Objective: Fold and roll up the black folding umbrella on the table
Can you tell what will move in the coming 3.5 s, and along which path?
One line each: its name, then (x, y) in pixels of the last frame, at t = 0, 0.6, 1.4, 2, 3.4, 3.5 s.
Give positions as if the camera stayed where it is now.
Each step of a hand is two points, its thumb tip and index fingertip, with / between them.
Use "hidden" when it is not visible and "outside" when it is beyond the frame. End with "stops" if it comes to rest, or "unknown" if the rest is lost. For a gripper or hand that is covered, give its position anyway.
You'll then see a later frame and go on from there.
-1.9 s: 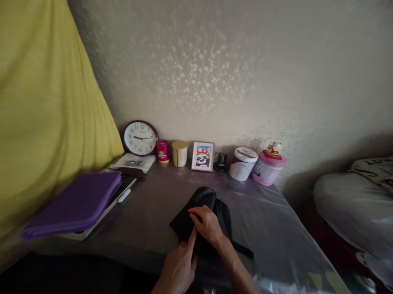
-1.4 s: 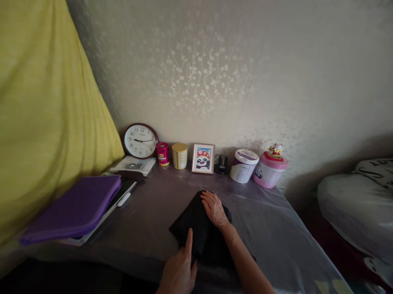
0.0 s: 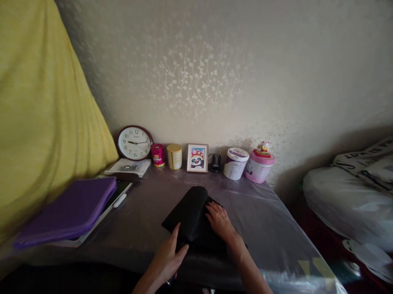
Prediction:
left hand: (186, 243)/(180, 223) (186, 242)/(180, 224) (186, 247)/(179, 225) (185, 250)/(178, 225) stops
right hand: (210, 215)/(206, 208) (224, 217)/(224, 216) (203, 199)/(203, 201) (191, 201)/(196, 195) (186, 216)/(180, 218) (198, 207)/(192, 208)

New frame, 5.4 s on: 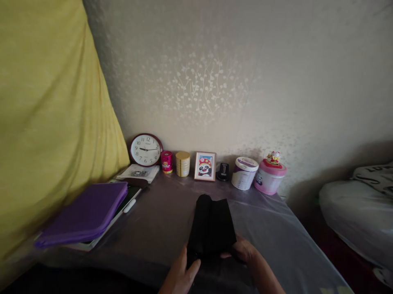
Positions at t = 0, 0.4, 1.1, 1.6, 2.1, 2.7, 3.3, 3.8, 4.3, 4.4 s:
right hand: (223, 236)/(222, 227) (238, 226)/(233, 227) (215, 230)/(214, 221) (197, 233)/(193, 223) (201, 230)/(198, 217) (194, 232)/(190, 219) (204, 212)/(200, 207) (202, 212)/(198, 211) (235, 228)/(234, 227) (232, 230)/(232, 228)

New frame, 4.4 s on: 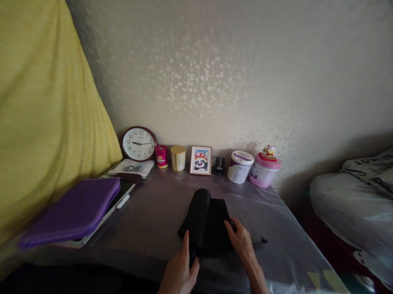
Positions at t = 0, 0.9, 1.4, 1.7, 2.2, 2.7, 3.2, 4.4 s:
left hand: (194, 257)/(187, 231) (194, 258)/(187, 232) (189, 253)/(191, 237) (189, 223)/(194, 219) (201, 208)/(205, 202) (194, 229)/(199, 221) (197, 254)/(191, 229) (196, 251)/(187, 230)
right hand: (227, 222)/(227, 220) (191, 218)/(190, 208) (189, 224)/(186, 219) (184, 234)/(182, 235) (187, 236)/(184, 242) (193, 241)/(187, 245) (227, 224)/(227, 221) (201, 211)/(204, 203)

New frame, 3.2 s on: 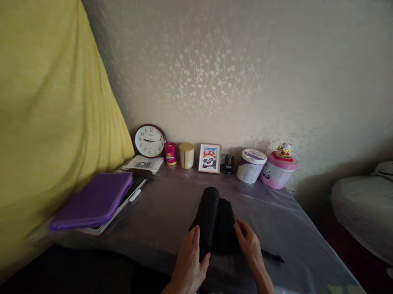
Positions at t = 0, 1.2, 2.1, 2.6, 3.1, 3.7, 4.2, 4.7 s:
black folding umbrella: (209, 221) (205, 222) (203, 222) (204, 221) (203, 222) (219, 226) (211, 221) (207, 223)
left hand: (205, 253)/(199, 227) (203, 249)/(194, 228) (200, 254)/(192, 228) (201, 255)/(196, 230) (201, 251)/(193, 223) (200, 266)/(199, 230) (198, 246)/(199, 234) (201, 245)/(195, 234)
right hand: (236, 225)/(235, 221) (209, 210)/(213, 202) (196, 217)/(192, 214) (196, 223)/(190, 222) (206, 196)/(202, 192) unknown

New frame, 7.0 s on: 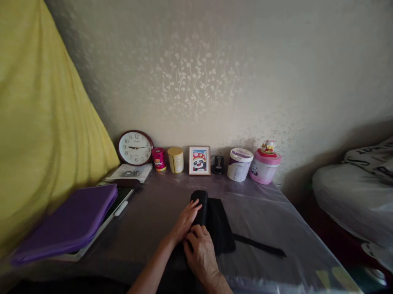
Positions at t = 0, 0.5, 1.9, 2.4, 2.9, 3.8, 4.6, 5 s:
left hand: (196, 212)/(202, 206) (188, 238)/(190, 230) (196, 259)/(185, 234) (195, 258)/(185, 235) (195, 262)/(178, 236) (194, 259)/(185, 232) stops
right hand: (189, 241)/(185, 243) (190, 242)/(185, 244) (220, 228)/(222, 218) (194, 224)/(192, 213) (187, 236)/(183, 240) (194, 204)/(188, 203) (216, 219)/(218, 214) (204, 225)/(205, 214)

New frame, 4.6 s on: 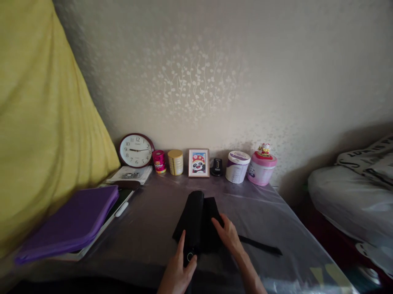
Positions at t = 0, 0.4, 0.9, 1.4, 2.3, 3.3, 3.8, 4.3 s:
right hand: (215, 218)/(216, 214) (203, 224)/(204, 214) (192, 228)/(188, 223) (187, 241)/(184, 244) (191, 199)/(187, 199) (214, 210)/(211, 211) (212, 214)/(209, 209) (190, 209)/(199, 197)

